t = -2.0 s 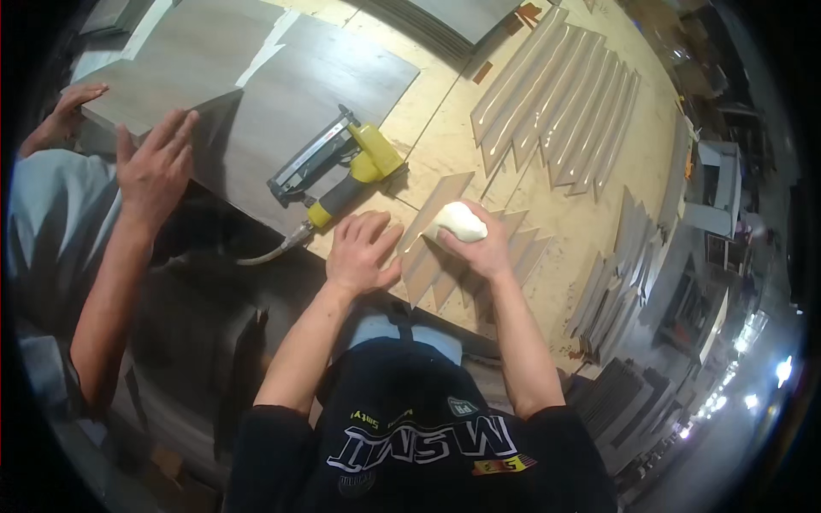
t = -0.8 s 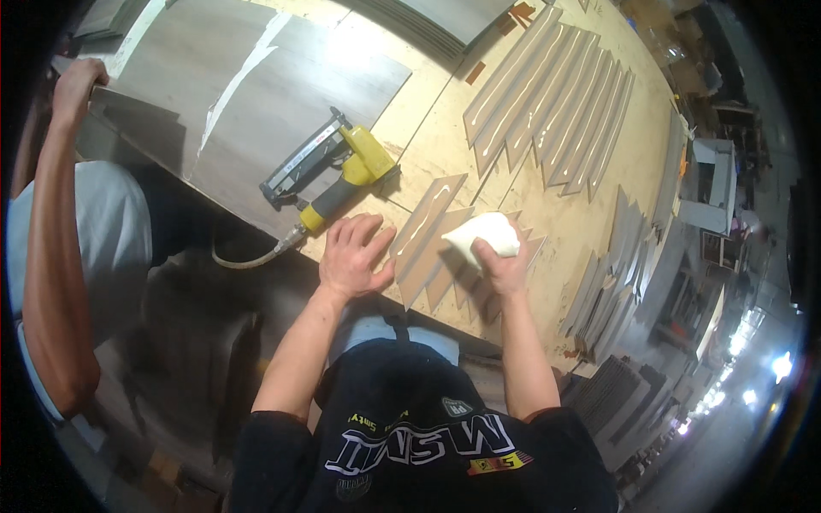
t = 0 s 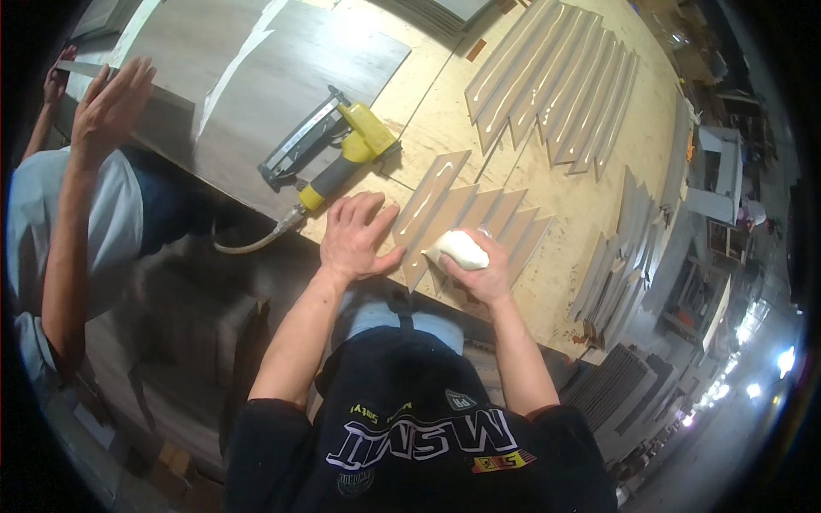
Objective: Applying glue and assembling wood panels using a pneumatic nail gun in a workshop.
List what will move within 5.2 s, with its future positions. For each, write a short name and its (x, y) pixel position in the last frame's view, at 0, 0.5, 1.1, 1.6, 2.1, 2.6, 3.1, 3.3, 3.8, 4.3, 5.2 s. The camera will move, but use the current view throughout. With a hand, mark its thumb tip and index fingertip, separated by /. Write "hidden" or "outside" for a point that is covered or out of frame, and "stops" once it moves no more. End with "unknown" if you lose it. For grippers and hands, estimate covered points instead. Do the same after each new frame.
white glue bag: (459, 250) (486, 212) (484, 244) (463, 270) (478, 265) (502, 228) (512, 212) (513, 241) (475, 269) (495, 275) (533, 211)
right hand: (441, 259)/(455, 233) (468, 217)/(482, 197) (470, 250)/(486, 227) (446, 276)/(462, 253) (462, 271)/(475, 251) (487, 231)/(501, 213) (502, 211)/(521, 197) (502, 240)/(517, 223) (461, 270)/(477, 252) (484, 276)/(498, 261) (522, 208)/(538, 197)

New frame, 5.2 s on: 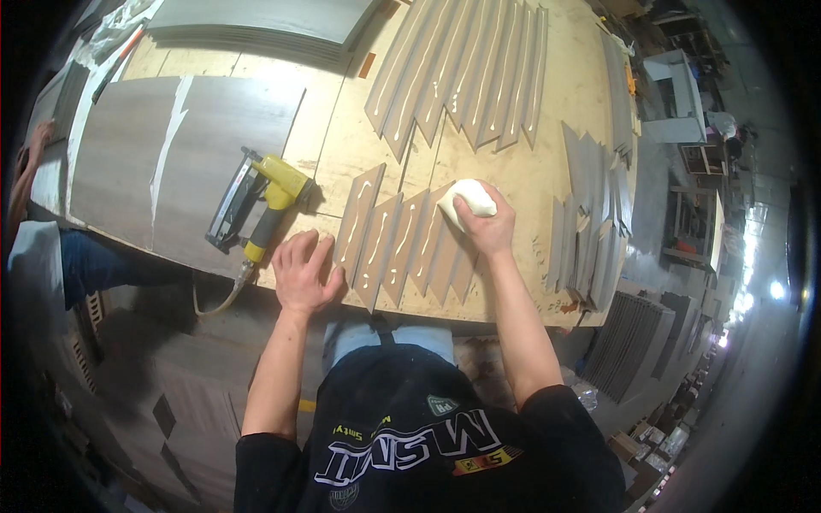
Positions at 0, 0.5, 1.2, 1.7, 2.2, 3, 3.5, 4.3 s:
white glue bag: (468, 200) (491, 222) (487, 254) (466, 289) (506, 226) (485, 293) (555, 331) (627, 355)
right hand: (455, 200)/(470, 184) (483, 219)/(497, 206) (477, 251)/(491, 239) (454, 290)/(470, 274) (500, 220)/(513, 214) (478, 288)/(492, 277) (578, 318)/(566, 300) (642, 356)/(644, 331)

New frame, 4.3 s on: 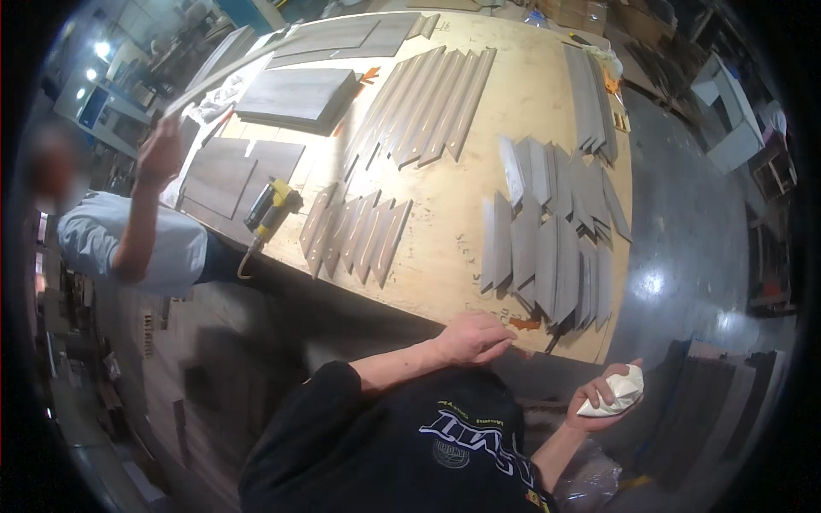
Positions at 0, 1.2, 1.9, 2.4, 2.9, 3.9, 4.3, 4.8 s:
white glue bag: (613, 392) (724, 325) (731, 236) (703, 122) (622, 28) outside outside (414, 23)
left hand: (505, 344)/(510, 337) (686, 364)/(678, 354) (727, 261)/(722, 268) (710, 128)/(698, 119) (633, 30)/(618, 25) outside (528, 19)/(523, 28) (517, 45)/(515, 53)
right hand: (639, 396)/(642, 358) (734, 321)/(730, 302) (740, 230)/(733, 216) (709, 122)/(698, 116) (627, 27)/(617, 28) outside outside (412, 21)/(407, 27)

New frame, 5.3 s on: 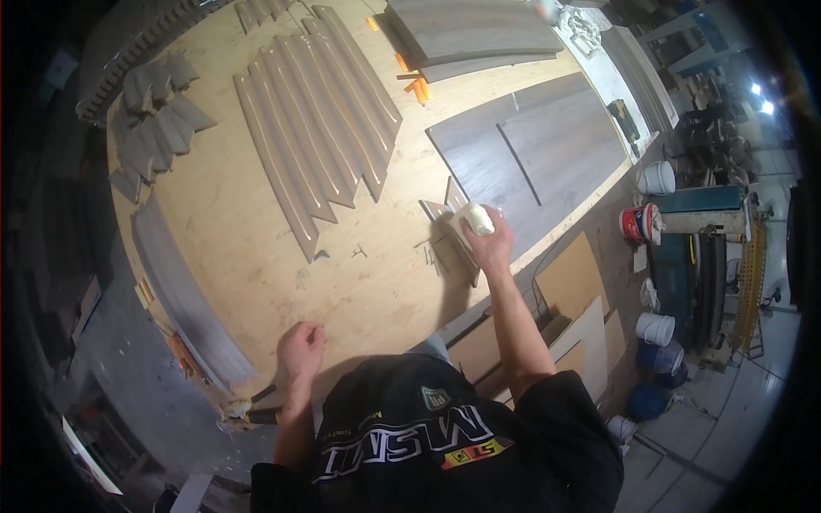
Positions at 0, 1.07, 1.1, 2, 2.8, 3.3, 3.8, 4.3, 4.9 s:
white glue bag: (475, 221) (425, 258) (420, 260) (430, 255) (499, 310) (510, 302) (507, 298) (491, 272) (454, 284)
short mitered wood strip: hidden hidden hidden (237, 197) (409, 264) (422, 257) stops
short mitered wood strip: hidden hidden hidden (212, 215) (264, 291) (253, 286) (297, 310) (400, 272) (405, 279)
left hand: (318, 329)/(318, 326) (262, 244)/(257, 237) (250, 226)/(244, 218) (249, 231)/(229, 222) (417, 287)/(411, 283) (269, 297)/(237, 295) (304, 326)/(292, 315) (400, 291)/(392, 294) (419, 301)/(413, 293)
right hand: (465, 220)/(478, 206) (441, 238)/(415, 232) (431, 241)/(406, 235) (444, 249)/(418, 235) (523, 301)/(481, 295) (531, 295)/(504, 281) (528, 291)/(500, 279) (505, 260)/(483, 254) (459, 278)/(448, 261)

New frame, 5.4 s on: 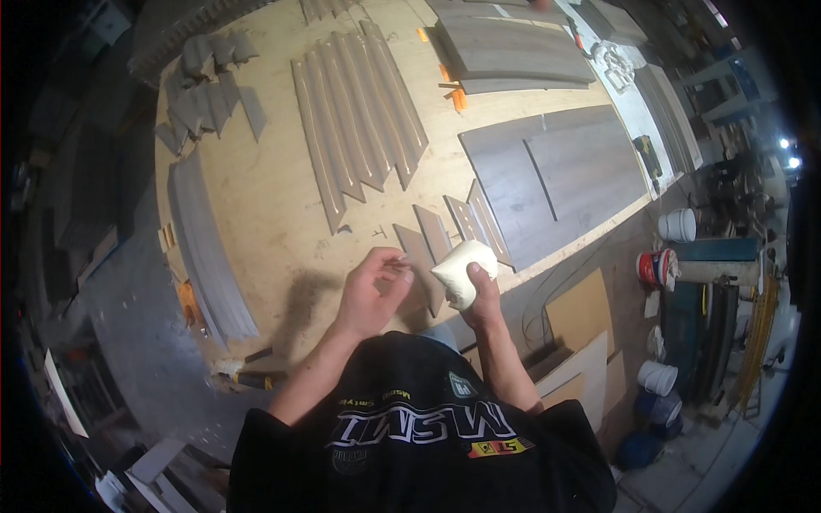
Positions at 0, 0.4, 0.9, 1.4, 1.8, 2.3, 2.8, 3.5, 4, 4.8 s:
white glue bag: (464, 272) (448, 274) (482, 246) (459, 221) (454, 218) (467, 240) (476, 281) (438, 244) (444, 255) (464, 294)
left hand: (411, 276)/(404, 256) (407, 278)/(398, 257) (294, 389)/(291, 383) (275, 366)/(280, 348) (284, 376)/(293, 371) (296, 378)/(297, 371) (293, 377)/(297, 372) (320, 372)/(321, 365) (302, 370)/(311, 363) (302, 369)/(311, 367)
right hand: (473, 262)/(461, 249) (457, 264)/(446, 250) (506, 230)/(482, 219) (454, 210)/(464, 203) (447, 210)/(458, 201) (460, 234)/(472, 224) (469, 277)/(479, 267) (432, 234)/(443, 225) (438, 247)/(449, 239) (458, 287)/(469, 278)

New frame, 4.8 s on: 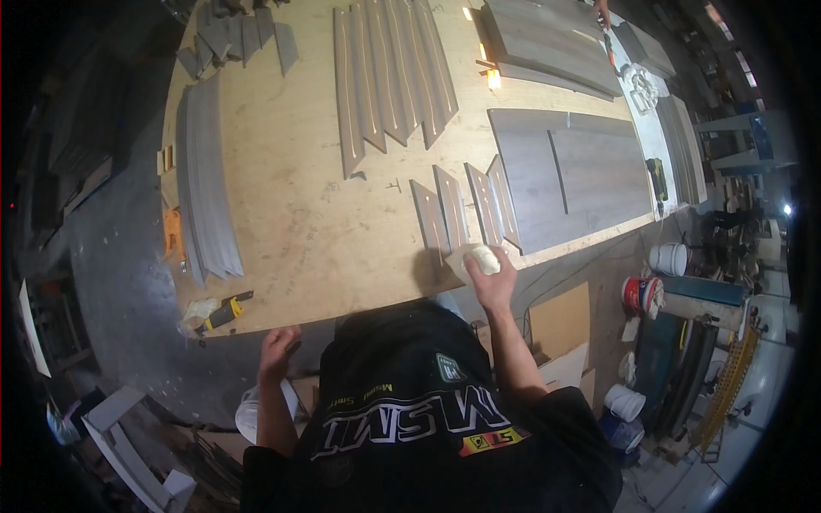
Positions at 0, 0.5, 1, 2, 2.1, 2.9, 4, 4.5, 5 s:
white glue bag: (475, 262) (454, 213) (447, 225) (251, 310) stops
long mitered wood strip: (440, 58) (440, 58) (440, 58) (440, 58) (440, 58) (440, 58) (440, 52) (439, 44) (555, 88)
left hand: (280, 324)/(289, 325) (304, 331)/(310, 331) (348, 310)/(348, 293) (272, 349)/(267, 343) (271, 340)/(273, 336) (532, 252)/(531, 229) (445, 143)/(420, 125) (450, 102)/(423, 97) (568, 177)/(552, 159)
right hand: (465, 257)/(477, 251) (447, 209)/(458, 201) (469, 206)/(450, 201) (307, 278)/(300, 264) (332, 278)/(325, 262) (546, 315)/(547, 303) (611, 211)/(606, 203) (600, 189)/(594, 182) (566, 143)/(548, 128)

